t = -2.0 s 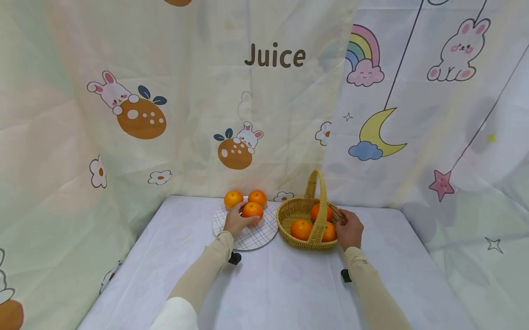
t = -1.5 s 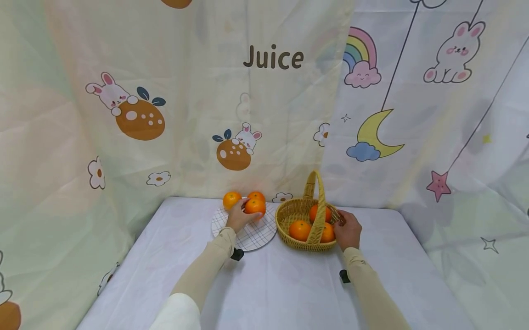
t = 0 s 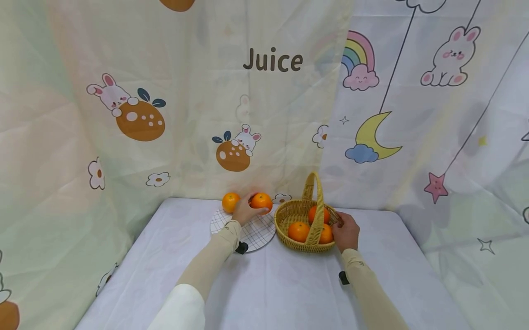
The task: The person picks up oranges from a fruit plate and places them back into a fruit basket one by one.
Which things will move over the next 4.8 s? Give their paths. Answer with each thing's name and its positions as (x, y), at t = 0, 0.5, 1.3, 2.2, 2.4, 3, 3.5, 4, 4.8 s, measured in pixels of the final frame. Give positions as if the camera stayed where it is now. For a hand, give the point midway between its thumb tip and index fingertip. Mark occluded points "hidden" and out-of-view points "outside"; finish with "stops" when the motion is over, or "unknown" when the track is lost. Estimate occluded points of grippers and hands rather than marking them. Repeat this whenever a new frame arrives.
orange: (261, 203) (267, 201) (283, 204) (294, 207) (293, 207) (299, 211) (298, 212) stops
left hand: (264, 200) (272, 199) (287, 202) (299, 205) (298, 205) (303, 209) stops

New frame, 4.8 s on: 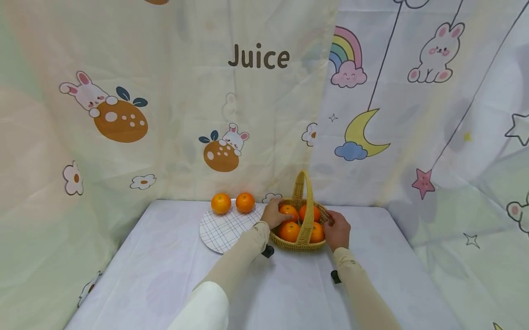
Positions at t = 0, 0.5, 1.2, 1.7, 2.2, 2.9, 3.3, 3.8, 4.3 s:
left hand: (290, 208) (277, 204) (249, 199) stops

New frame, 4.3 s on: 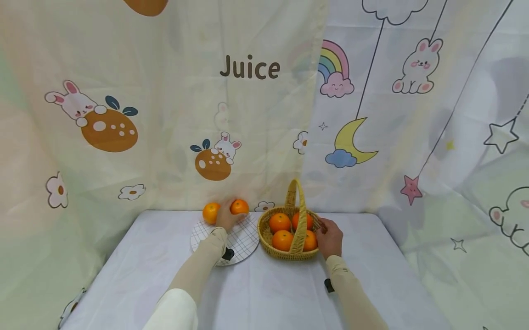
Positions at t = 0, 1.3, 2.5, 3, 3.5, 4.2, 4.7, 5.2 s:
orange: (239, 208) (263, 205) (286, 217) (288, 217) (290, 218) stops
left hand: (242, 205) (268, 203) (291, 215) (294, 215) (294, 216) (285, 214) (268, 212) (238, 206)

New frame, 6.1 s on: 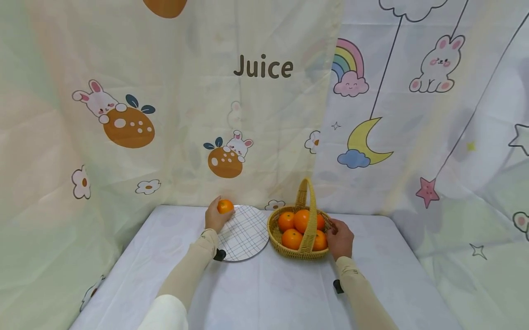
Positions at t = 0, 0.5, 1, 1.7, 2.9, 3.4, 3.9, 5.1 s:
lighter orange: (224, 208) (224, 209) (224, 209) (223, 209) (253, 205) (266, 207) (274, 213) (277, 222)
left hand: (227, 204) (223, 210) (223, 213) (224, 211) (254, 206) (267, 209) (275, 214) (279, 222)

